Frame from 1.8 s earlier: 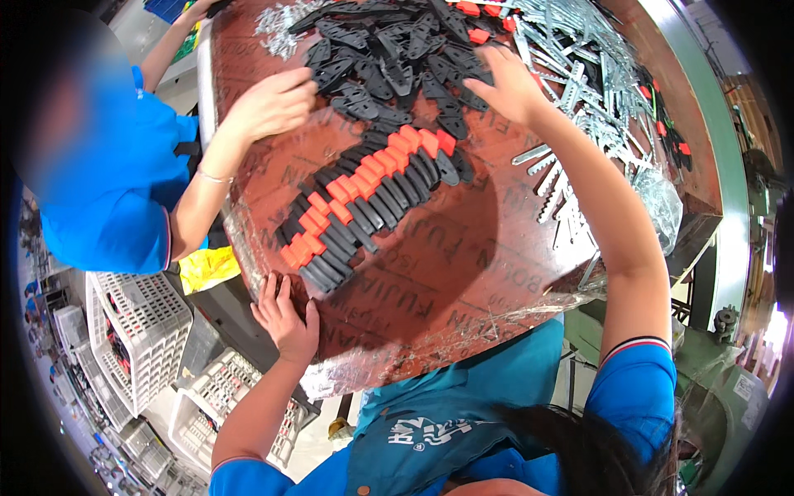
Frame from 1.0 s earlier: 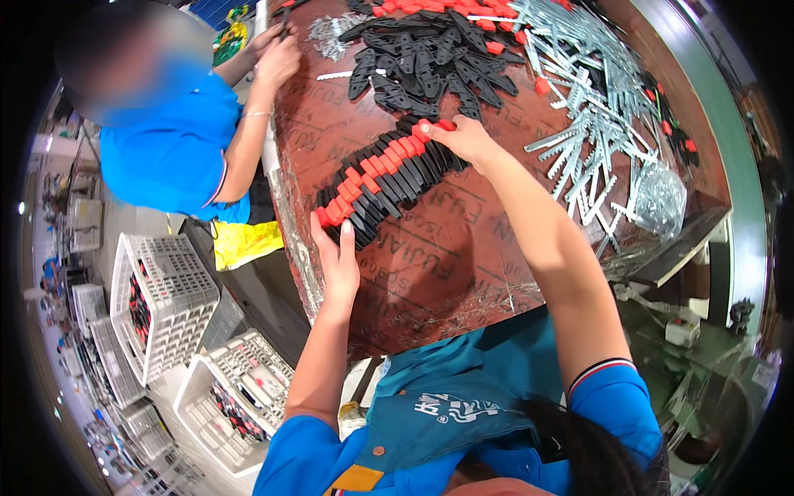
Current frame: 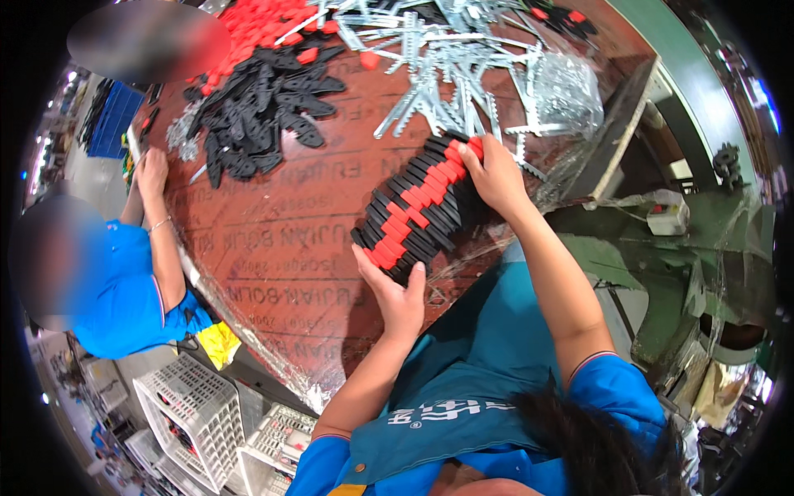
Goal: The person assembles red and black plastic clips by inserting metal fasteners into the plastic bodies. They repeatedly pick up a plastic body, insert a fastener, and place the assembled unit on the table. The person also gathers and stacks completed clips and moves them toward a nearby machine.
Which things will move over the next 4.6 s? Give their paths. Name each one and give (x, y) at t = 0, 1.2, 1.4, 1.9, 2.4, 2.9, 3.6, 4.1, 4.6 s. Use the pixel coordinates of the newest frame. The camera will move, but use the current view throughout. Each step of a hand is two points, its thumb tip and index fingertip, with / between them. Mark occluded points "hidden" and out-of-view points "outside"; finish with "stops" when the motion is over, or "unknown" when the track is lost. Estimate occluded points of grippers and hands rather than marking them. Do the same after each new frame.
long row of red and black clips: (419, 208) (451, 182) (460, 172) stops
small stack of red and black clips: hidden (421, 231) (411, 238) (406, 237) (412, 240) (466, 378) (550, 405) (546, 382) (560, 383)
left hand: (416, 266)/(356, 244) (377, 232)/(429, 203) (378, 244)/(421, 206) (377, 245)/(412, 214) (380, 248)/(420, 217) (453, 382)/(477, 405) (519, 440)/(527, 370) (553, 374)/(567, 363) (550, 385)/(575, 365)
right hand: (458, 149)/(477, 151) (557, 357)/(576, 341) (569, 391)/(590, 380) (570, 396)/(587, 383) (561, 383)/(575, 370) (542, 393)/(531, 359) (576, 413)/(564, 372) (569, 415)/(614, 379) (558, 418)/(601, 401)

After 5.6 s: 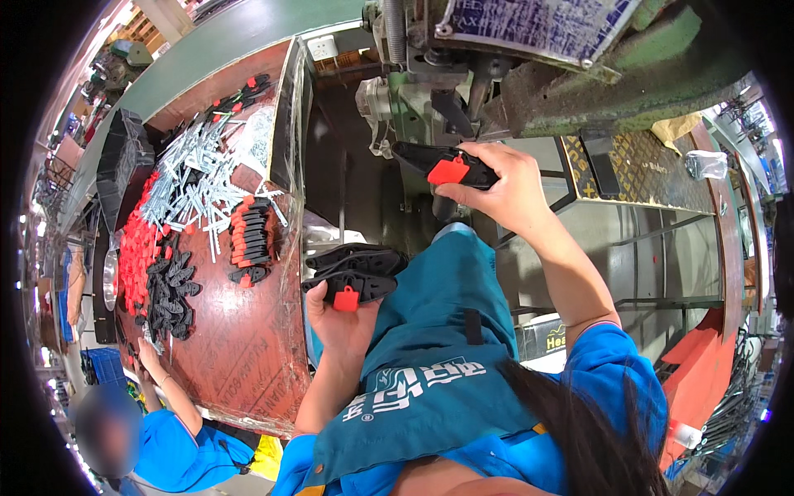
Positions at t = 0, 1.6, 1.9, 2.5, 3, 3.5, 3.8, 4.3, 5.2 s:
small stack of red and black clips: (354, 273) (321, 283) (331, 281) (320, 275) (352, 276) (354, 274) (351, 276) (393, 265) (360, 272)
black clip with red tab: hidden (331, 292) (338, 291) (326, 276) (459, 168) (447, 166) (446, 168) (416, 236) hidden
left hand: (322, 282)/(342, 250) (306, 283)/(333, 262) (313, 282)/(333, 261) (288, 285)/(320, 252) (300, 278)/(324, 251) (309, 279)/(330, 253) (311, 280)/(325, 250) (345, 243)/(389, 213) (317, 265)/(337, 248)
right hand: (446, 193)/(461, 151) (345, 319)/(320, 270) (349, 314)/(325, 270) (335, 292)/(326, 245) (457, 192)/(479, 153) (445, 193)/(457, 153) (444, 199)/(463, 154) (428, 280)/(423, 216) (423, 242)/(441, 196)

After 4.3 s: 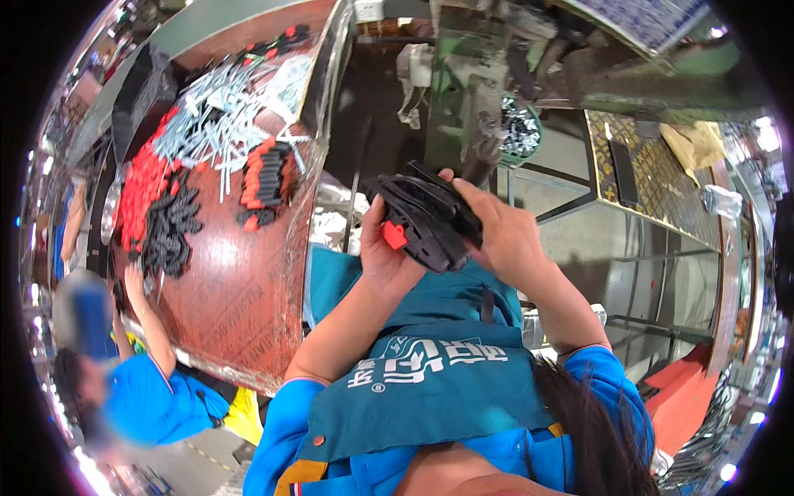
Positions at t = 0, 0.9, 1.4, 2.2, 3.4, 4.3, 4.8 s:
small stack of red and black clips: (419, 223) (380, 228) (384, 228) (418, 209) (411, 215) (390, 216) (386, 215)
black clip with red tab: hidden (456, 182) (487, 133) (500, 128) hidden hidden hidden
black clip with red tab: hidden hidden hidden hidden (483, 182) (486, 133) (489, 131)
left hand: (375, 192)/(424, 171) (336, 214)/(360, 200) (341, 213)/(360, 199) (369, 172)/(427, 148) (362, 192)/(394, 177) (347, 198)/(376, 178) (334, 197)/(368, 174)
right hand: (449, 246)/(459, 179) (456, 204)/(483, 161) (482, 156)/(504, 119) (486, 159)/(523, 123) (474, 193)/(493, 153) (485, 160)/(501, 116) (486, 159)/(509, 119)

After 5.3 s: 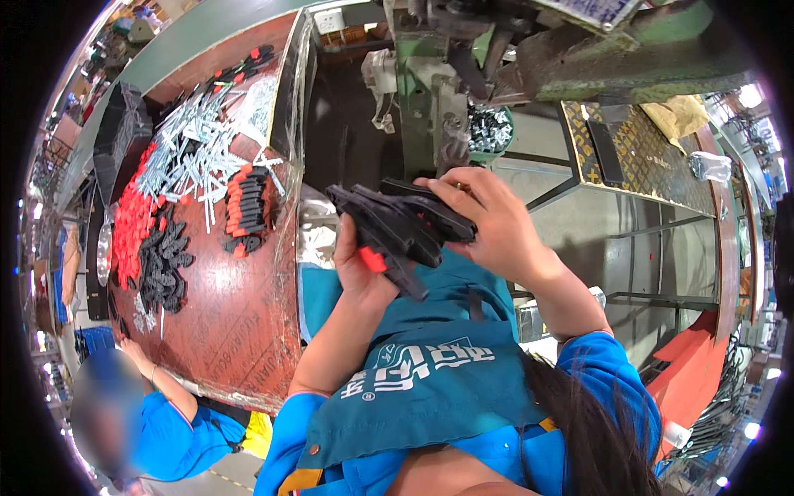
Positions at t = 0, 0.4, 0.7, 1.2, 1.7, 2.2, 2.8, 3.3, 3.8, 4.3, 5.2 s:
small stack of red and black clips: (390, 231) (357, 222) (351, 218) (371, 224) (367, 226) (394, 229) (342, 226) (339, 236) (353, 245) (364, 231) (371, 249)
black clip with red tab: hidden (377, 237) (398, 225) (460, 118) (451, 132) (447, 135) hidden hidden hidden hidden hidden
black clip with red tab: hidden hidden hidden hidden hidden hidden hidden (355, 234) (386, 218) (458, 114) (458, 119)
left hand: (331, 219)/(386, 192) (332, 217)/(371, 191) (311, 218)/(344, 191) (312, 216)/(341, 194) (314, 218)/(344, 196) (335, 203)/(393, 172) (318, 225)/(348, 201) (319, 231)/(356, 206) (319, 229)/(344, 205) (307, 233)/(334, 203) (307, 234)/(358, 203)
right hand: (445, 250)/(436, 185) (388, 263)/(391, 204) (399, 242)/(415, 197) (462, 144)/(479, 105) (448, 156)/(466, 121) (445, 169)/(470, 116) (361, 273)/(350, 210) (371, 252)/(357, 202) (393, 233)/(401, 192) (456, 142)/(476, 106) (451, 150)/(477, 104)

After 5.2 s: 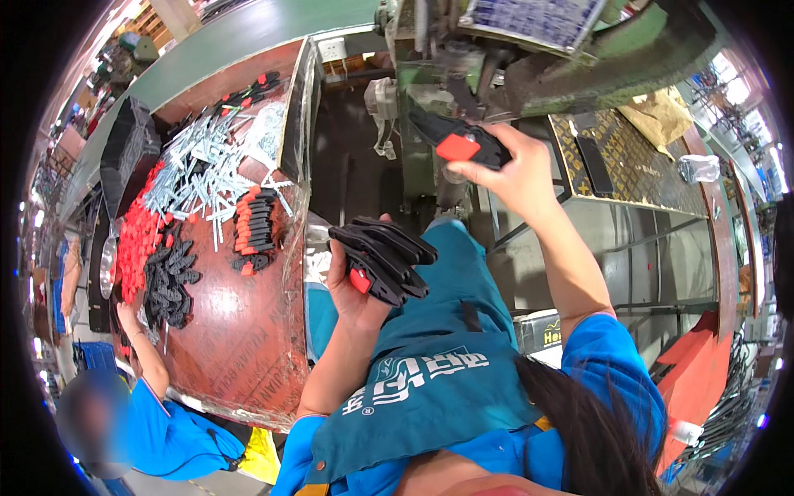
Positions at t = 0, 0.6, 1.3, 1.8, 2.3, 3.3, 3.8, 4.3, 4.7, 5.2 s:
small stack of red and black clips: (382, 258) (361, 248) (270, 377) (258, 392) stops
left hand: (321, 247)/(368, 220) (323, 243)/(354, 220) (270, 358)/(265, 364) (254, 374)/(236, 402) (219, 340)/(195, 351) (252, 275)/(254, 266) (252, 264)/(248, 229) (254, 267)/(248, 229) (252, 262)/(245, 231) (256, 270)/(238, 234)
right hand: (452, 169)/(474, 127) (401, 293)/(392, 206) (380, 279)/(364, 242) (374, 248)/(363, 227) (396, 247)/(385, 228) (283, 253)/(281, 247) (266, 252)/(265, 229) (270, 270)/(261, 228) (278, 266)/(265, 228) (279, 262)/(270, 239)

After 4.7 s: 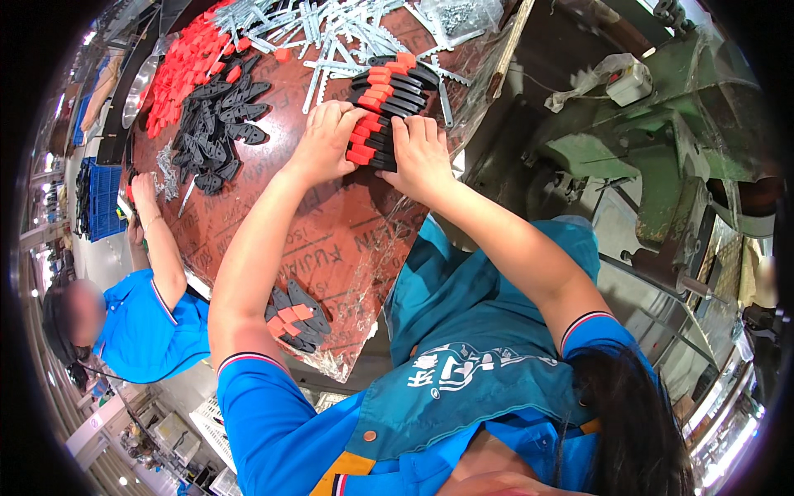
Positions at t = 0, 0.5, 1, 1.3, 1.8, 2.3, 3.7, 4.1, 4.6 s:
small stack of red and black clips: (372, 141) (369, 142) (369, 151) (366, 160) (371, 163) (360, 146) (529, 269) (539, 289) (535, 283)
left hand: (352, 151)/(364, 109) (353, 165)/(354, 111) (344, 182)/(359, 125) (322, 174)/(333, 145) (352, 183)/(363, 157) (341, 170)/(346, 106) (521, 254)/(536, 245) (561, 307)/(552, 257) (544, 290)/(562, 259)
right hand: (386, 173)/(396, 118) (389, 167)/(394, 134) (388, 184)/(397, 127) (383, 201)/(398, 138) (394, 207)/(391, 166) (367, 178)/(383, 132) (565, 288)/(570, 289) (543, 344)/(598, 309) (550, 321)/(601, 292)

